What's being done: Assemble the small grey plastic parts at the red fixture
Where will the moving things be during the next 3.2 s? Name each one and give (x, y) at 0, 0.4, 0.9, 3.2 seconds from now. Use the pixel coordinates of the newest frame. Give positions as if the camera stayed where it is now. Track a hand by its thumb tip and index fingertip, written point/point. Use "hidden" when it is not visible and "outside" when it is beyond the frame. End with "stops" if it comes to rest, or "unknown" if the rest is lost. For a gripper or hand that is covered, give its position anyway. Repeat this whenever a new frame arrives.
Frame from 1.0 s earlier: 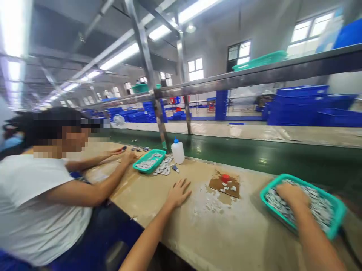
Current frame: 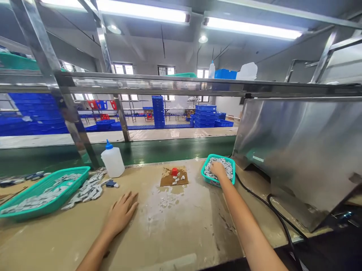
left hand: (137, 200)/(137, 192) (137, 200)/(138, 193) (141, 195)/(142, 186) unknown

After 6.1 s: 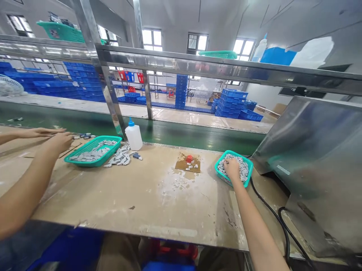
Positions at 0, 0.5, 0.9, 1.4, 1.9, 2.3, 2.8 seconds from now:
white squeeze bottle with blue nozzle: (134, 136) (134, 136) (134, 136) (134, 136) (152, 143) (168, 149) (176, 149)

